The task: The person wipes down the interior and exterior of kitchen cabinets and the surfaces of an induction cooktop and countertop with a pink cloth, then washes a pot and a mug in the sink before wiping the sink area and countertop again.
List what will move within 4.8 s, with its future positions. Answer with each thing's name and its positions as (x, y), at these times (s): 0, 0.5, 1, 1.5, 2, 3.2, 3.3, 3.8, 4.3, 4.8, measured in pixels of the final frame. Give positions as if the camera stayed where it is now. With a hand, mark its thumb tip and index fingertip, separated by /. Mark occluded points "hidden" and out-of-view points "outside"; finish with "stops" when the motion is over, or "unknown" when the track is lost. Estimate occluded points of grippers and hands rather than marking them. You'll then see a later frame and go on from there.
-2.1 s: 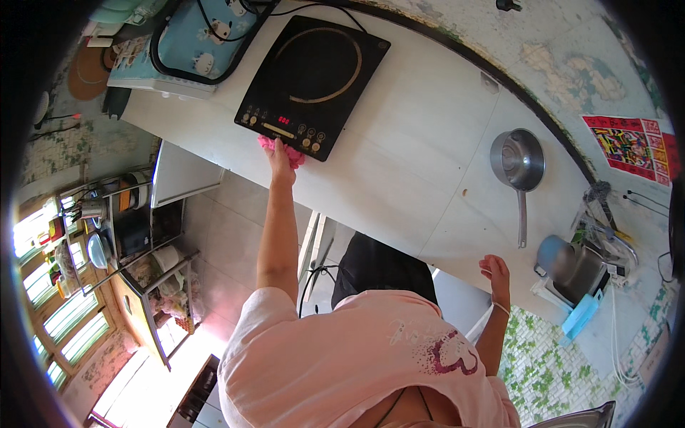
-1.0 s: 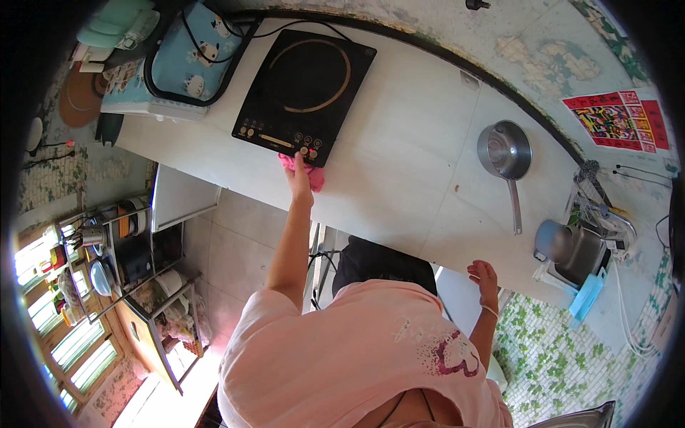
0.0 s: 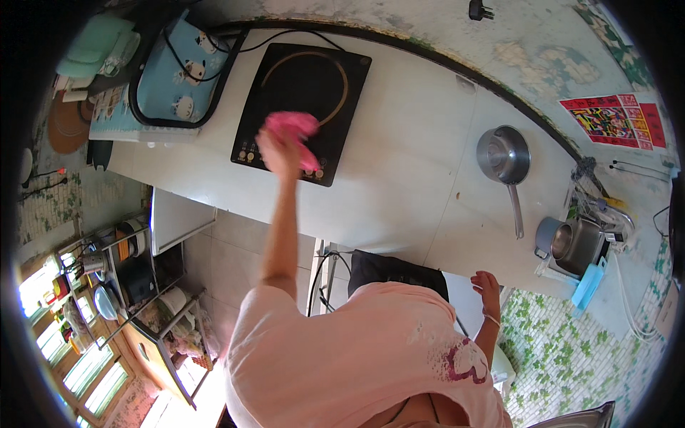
pink cloth: (294, 131) (322, 109) (347, 59) (331, 153) (252, 175) (319, 195) (319, 195) (266, 186) (452, 218) (374, 190)
left hand: (284, 132)/(273, 129) (316, 104)/(314, 99) (346, 74)/(350, 67) (323, 183)/(326, 177) (238, 165)/(248, 169) (312, 166)/(308, 171) (312, 166)/(308, 172) (258, 186)/(249, 184) (436, 218)/(438, 205) (370, 211)/(361, 192)
right hand: (481, 273)/(475, 273) (473, 280)/(468, 280) (468, 291)/(463, 292) (468, 274)/(463, 274) (477, 268)/(472, 268) (478, 276)/(473, 276) (477, 276)/(472, 276) (479, 283)/(474, 283) (497, 284)/(492, 284) (494, 286)/(490, 286)

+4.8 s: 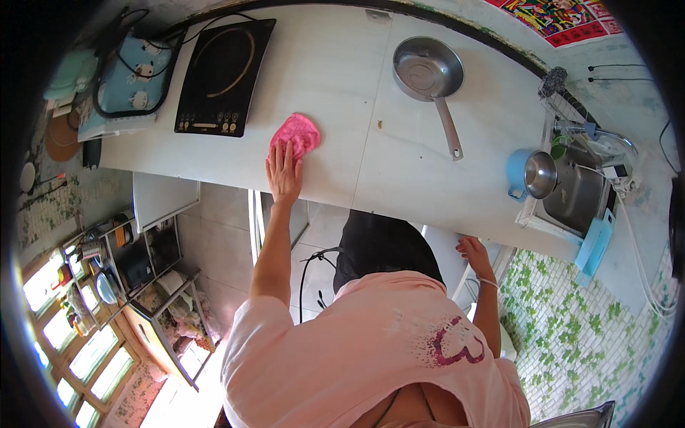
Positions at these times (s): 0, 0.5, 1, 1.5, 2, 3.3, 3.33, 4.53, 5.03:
pink cloth: (296, 136) (392, 116) (288, 96) (405, 44) (362, 31) (458, 153) (460, 157) (467, 145) (452, 125)
steel saucepan with long handle: (428, 70) (428, 70) (422, 80) (469, 147) (478, 162) (533, 158) (528, 150) (464, 52) (464, 52)
blue steel-lined mug: (532, 174) (532, 174) (532, 174) (532, 174) (532, 174) (532, 174) (532, 174) (532, 174) (525, 218)
left hand: (295, 157)/(282, 139) (383, 140)/(390, 124) (286, 103)/(279, 88) (410, 62)/(407, 40) (347, 39)/(341, 32) (475, 146)/(482, 140) (463, 144)/(471, 139) (454, 143)/(454, 134) (453, 135)/(445, 113)
right hand: (465, 240)/(461, 242) (481, 188)/(479, 185) (435, 134)/(425, 139) (459, 214)/(453, 211) (462, 232)/(458, 225) (532, 226)/(528, 215) (530, 216)/(524, 206) (520, 210)/(522, 213) (522, 242)/(515, 247)

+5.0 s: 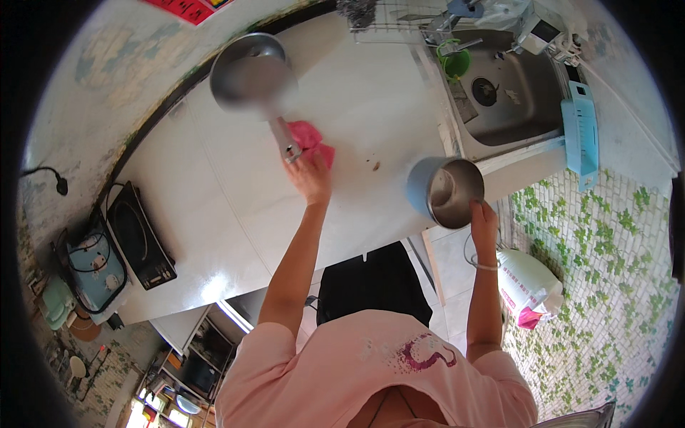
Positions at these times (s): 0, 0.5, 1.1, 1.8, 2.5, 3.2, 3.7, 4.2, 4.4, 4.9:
pink cloth: (309, 142) (411, 73) (271, 217) (365, 160) (435, 122) (345, 208) (414, 125) (447, 151) (491, 161) (507, 103)
blue steel-lined mug: (446, 192) (478, 224) (441, 130) (398, 80) stops
left hand: (318, 151)/(294, 138) (402, 77)/(405, 65) (263, 222)/(258, 214) (370, 180)/(362, 163) (411, 118)/(415, 106) (359, 227)/(348, 216) (434, 134)/(422, 124) (453, 167)/(447, 158) (499, 172)/(496, 163) (496, 92)/(491, 91)
right hand: (476, 203)/(473, 210) (490, 243)/(485, 248) (466, 148)/(459, 150) (481, 183)/(475, 179) (476, 280)/(470, 276) (471, 314)/(466, 311) (514, 309)/(509, 308) (532, 297)/(527, 296) (540, 282)/(535, 280) (553, 220)/(547, 219)

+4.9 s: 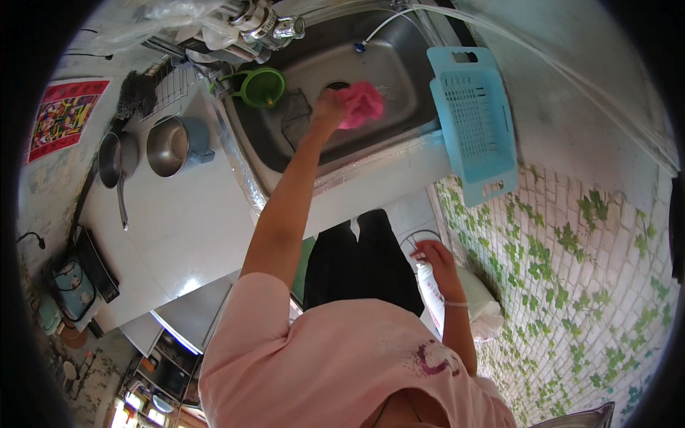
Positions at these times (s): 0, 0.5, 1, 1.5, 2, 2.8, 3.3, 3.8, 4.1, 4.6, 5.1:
pink cloth: (360, 104) (396, 131) (414, 141) (347, 145) (458, 84) (412, 117) (321, 110) (316, 102) (305, 90) stops
light blue plastic drain basket: (473, 121) (473, 121) (462, 127) (486, 217) (452, 243) (472, 128) (479, 127) stops
left hand: (338, 95)/(338, 95) (403, 156)/(402, 143) (437, 177)/(441, 168) (329, 138)/(335, 139) (464, 105)/(476, 101) (397, 127)/(402, 122) (327, 130)/(328, 114) (224, 82)/(221, 83) (224, 86)/(223, 86) (312, 97)/(303, 92) (295, 89)/(287, 85)
right hand: (425, 246)/(417, 244) (484, 210)/(488, 212) (495, 190)/(495, 190) (499, 280)/(497, 281) (481, 286)/(480, 286) (496, 209)/(491, 205) (383, 153)/(363, 150) (333, 81)/(313, 81) (324, 71)/(307, 70) (316, 70)/(312, 66) (350, 123)/(353, 111)

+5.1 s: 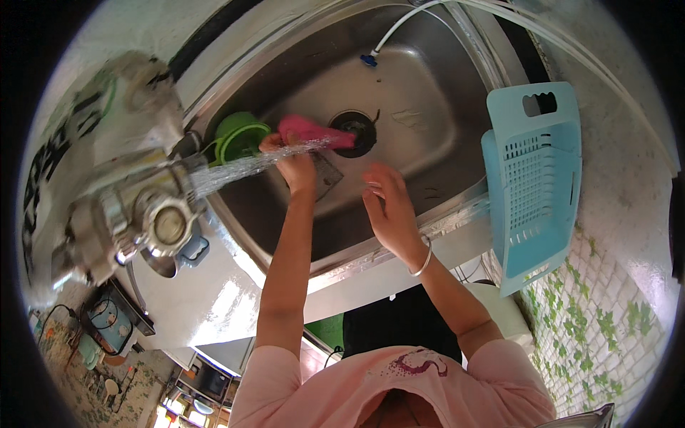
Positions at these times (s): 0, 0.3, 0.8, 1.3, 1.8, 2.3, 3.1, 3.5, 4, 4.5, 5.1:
pink cloth: (311, 134) (324, 85) (387, 116) (296, 200) (328, 184) (315, 126) (314, 167) (318, 159) (429, 136) (369, 172) (357, 157)
grey mesh scrubbing cloth: (324, 174) (324, 174) (324, 174) (324, 174) (302, 146) (275, 112) (339, 144) (291, 132) (459, 109) (378, 128) (370, 139)
left hand: (293, 133)/(283, 128) (348, 104)/(335, 83) (389, 128)/(404, 120) (295, 186)/(284, 181) (310, 171)/(310, 161) (298, 131)/(279, 125) (307, 157)/(308, 152) (319, 152)/(306, 139) (445, 147)/(446, 128) (363, 172)/(362, 152) (351, 166)/(350, 148)
right hand: (365, 194)/(368, 175) (406, 217)/(404, 208) (400, 216)/(396, 210) (389, 177)/(394, 170) (354, 110)/(352, 99) (357, 142)/(358, 135) (399, 207)/(399, 198) (401, 206)/(397, 200) stops

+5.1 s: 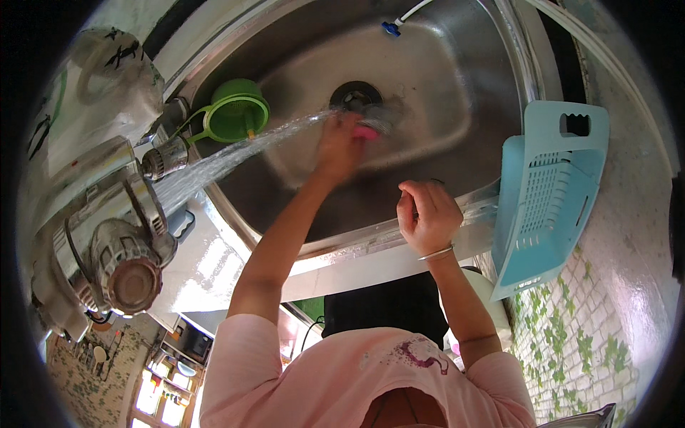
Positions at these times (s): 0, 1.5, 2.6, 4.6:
pink cloth: (363, 132) (304, 165) stops
grey mesh scrubbing cloth: (380, 116) (373, 109) hidden (549, 203)
left hand: (356, 140)/(357, 121) (361, 130)/(357, 100) (290, 208)/(287, 198) (197, 160)/(177, 140)
right hand: (409, 193)/(408, 187) (367, 76)/(358, 64) (336, 169)/(344, 167) (411, 183)/(411, 178)

